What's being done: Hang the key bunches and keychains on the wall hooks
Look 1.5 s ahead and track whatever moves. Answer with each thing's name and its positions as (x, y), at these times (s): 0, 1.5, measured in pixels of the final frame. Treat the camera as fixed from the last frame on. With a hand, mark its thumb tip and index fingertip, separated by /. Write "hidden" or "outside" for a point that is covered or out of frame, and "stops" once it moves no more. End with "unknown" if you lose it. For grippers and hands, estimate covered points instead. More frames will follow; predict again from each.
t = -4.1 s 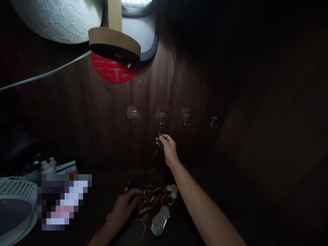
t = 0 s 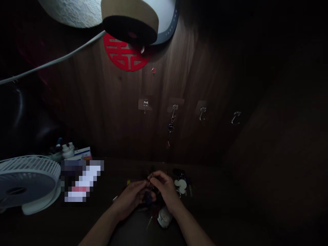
key ring with dark blue fob: (148, 191) (174, 127)
left hand: (148, 181)/(154, 188) (143, 175)/(144, 174)
right hand: (151, 178)/(151, 179) (179, 124)/(177, 125)

